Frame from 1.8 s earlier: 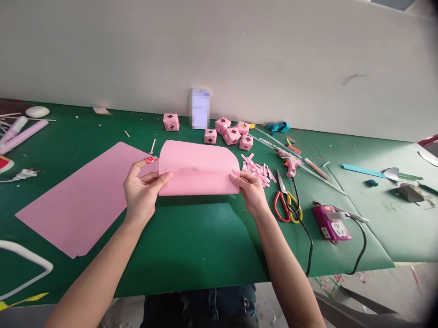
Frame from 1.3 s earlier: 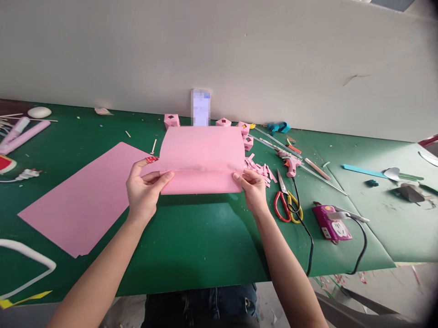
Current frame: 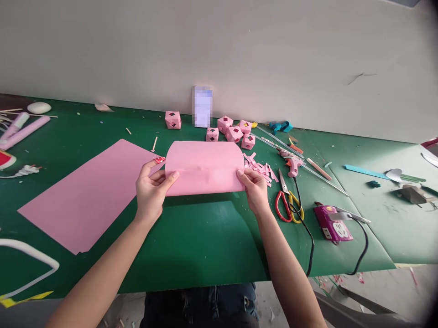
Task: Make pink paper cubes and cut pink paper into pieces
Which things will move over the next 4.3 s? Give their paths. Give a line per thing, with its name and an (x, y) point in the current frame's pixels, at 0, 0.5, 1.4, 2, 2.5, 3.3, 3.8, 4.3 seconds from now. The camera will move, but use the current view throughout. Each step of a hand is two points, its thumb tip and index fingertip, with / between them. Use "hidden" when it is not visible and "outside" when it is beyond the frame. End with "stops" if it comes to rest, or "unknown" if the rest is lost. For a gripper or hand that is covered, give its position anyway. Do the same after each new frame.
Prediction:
pink paper sheet: (205, 168) (205, 169) (206, 176) (207, 175) (206, 176) (205, 177) stops
left hand: (181, 174)/(164, 160) (180, 176)/(165, 161) (184, 188)/(175, 162) (188, 191)/(195, 179) (198, 212)/(201, 200) (198, 216)/(201, 201) stops
right hand: (237, 171)/(236, 172) (237, 171)/(235, 172) (234, 185)/(232, 186) (198, 207)/(201, 191) (206, 208)/(206, 194) (211, 212)/(206, 196) (211, 215)/(206, 200) (211, 215)/(206, 200)

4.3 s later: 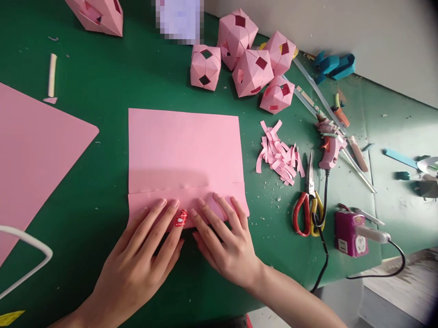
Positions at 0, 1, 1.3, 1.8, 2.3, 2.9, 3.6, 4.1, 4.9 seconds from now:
pink paper sheet: (186, 165) (188, 167) (189, 167) (188, 169) (187, 173) (190, 177) (188, 179) (188, 179) (170, 175)
yellow utility knife: (264, 46) (264, 46) (264, 46) (264, 46) (264, 46) (264, 46) (289, 51) (354, 25) (252, 197)
left hand: (178, 237)/(183, 215) (197, 270)/(184, 214) (195, 272)/(183, 215) (196, 280)/(181, 213) (226, 289)/(221, 228) (181, 284)/(151, 259) (129, 272)/(139, 253) (162, 280)/(169, 279) (206, 251)/(219, 216)
right hand: (199, 232)/(191, 212) (197, 233)/(192, 211) (180, 276)/(180, 235) (217, 247)/(218, 223) (229, 239)/(226, 221) (229, 238)/(225, 222) (283, 61)/(277, 39) (358, 26)/(331, 47) (271, 219)/(250, 204)

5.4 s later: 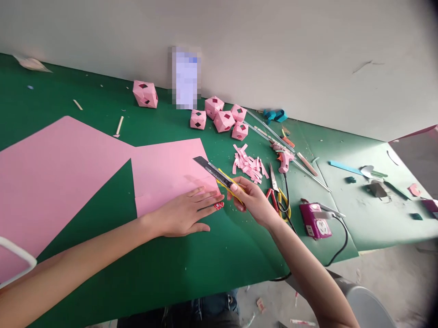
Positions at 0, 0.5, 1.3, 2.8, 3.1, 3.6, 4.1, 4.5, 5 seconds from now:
yellow utility knife: (220, 178) (243, 183) (239, 185) (241, 194) (243, 198) (242, 198) (242, 202) (241, 202) (237, 202)
left hand: (210, 228)/(224, 208) (210, 229)/(224, 214) (211, 226)/(223, 204) (211, 221)/(223, 197) (211, 222)/(223, 197) (212, 223)/(222, 197) (211, 218)/(221, 194) (208, 214)/(220, 191) (208, 213)/(220, 192)
right hand: (230, 184)/(229, 189) (249, 188)/(250, 193) (244, 185)/(248, 188) (254, 195)/(243, 189) (254, 200)/(244, 192) (247, 202)/(239, 192) (249, 206)/(239, 196) (248, 206)/(239, 195) (243, 205)/(234, 196)

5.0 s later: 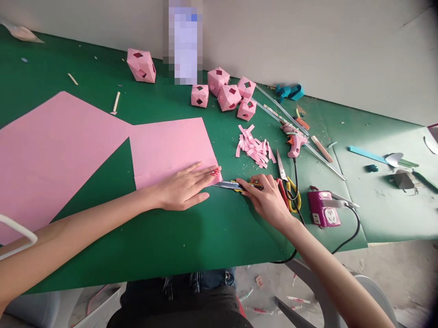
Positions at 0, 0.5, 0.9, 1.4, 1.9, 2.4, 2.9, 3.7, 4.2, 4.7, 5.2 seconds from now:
yellow utility knife: (239, 186) (238, 188) (237, 188) (236, 187) (236, 188) (231, 191) (234, 191) (222, 195) (219, 196) (216, 196) (212, 196)
left hand: (208, 196)/(221, 175) (204, 179)/(215, 158) (206, 180)/(220, 167) (201, 185)/(216, 176) (201, 183)/(216, 175) (201, 182)/(215, 175) (201, 183)/(215, 174) stops
right hand: (246, 190)/(236, 180) (246, 191)/(236, 181) (247, 192)/(236, 182) (244, 190)/(234, 180) (244, 190)/(233, 181) (243, 193)/(230, 183) (241, 196)/(234, 184) (230, 200)/(221, 188) (228, 200)/(219, 188) (227, 200)/(217, 189) (223, 201)/(213, 189)

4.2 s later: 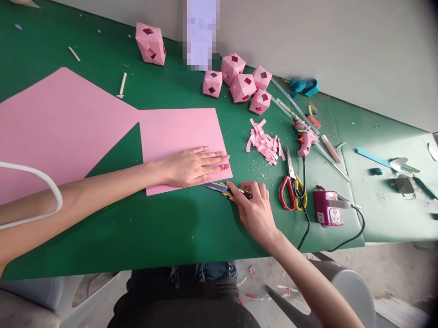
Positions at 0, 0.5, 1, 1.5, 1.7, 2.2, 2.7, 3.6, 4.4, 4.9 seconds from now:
yellow utility knife: (227, 190) (224, 190) (220, 190) (218, 191) (218, 190) (219, 190) (213, 190) (202, 195) (195, 198) (193, 199)
left hand: (212, 179)/(226, 168) (212, 178)/(226, 168) (213, 178)/(227, 169) (212, 174)/(226, 168) (206, 170)/(218, 165) (184, 181)/(202, 171) stops
right hand: (236, 195)/(227, 183) (235, 195)/(225, 183) (231, 196)/(221, 183) (229, 196)/(220, 184) (229, 196)/(220, 184) (229, 196)/(220, 183) (222, 195)/(213, 182) (214, 200)/(205, 187) (212, 203)/(201, 190) (204, 204)/(196, 190)

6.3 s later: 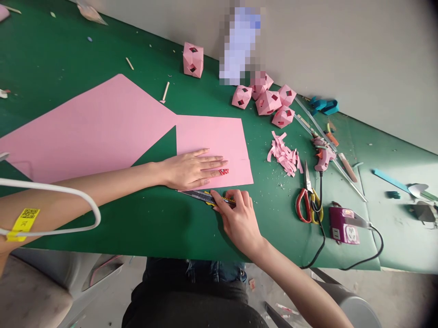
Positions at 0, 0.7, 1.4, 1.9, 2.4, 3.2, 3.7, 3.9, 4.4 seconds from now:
yellow utility knife: (209, 198) (219, 211) (280, 158) (289, 178) (289, 178) (289, 178) (289, 178) (289, 178) (287, 173)
pink paper strip: hidden hidden (223, 195) (215, 202) (214, 199) (215, 194) stops
left hand: (210, 182)/(225, 173) (210, 176)/(227, 157) (210, 191)/(228, 170) (207, 182)/(211, 147) (207, 182)/(210, 148) (202, 167)/(208, 163) (198, 179)/(219, 181) (203, 178)/(215, 174) (239, 166)/(246, 149)
right hand: (220, 205)/(211, 191) (235, 216)/(225, 201) (274, 175)/(278, 162) (220, 179)/(236, 150) (220, 175)/(235, 148) (224, 168)/(227, 162) (249, 166)/(234, 158) (270, 167)/(270, 153) (287, 180)/(289, 177)

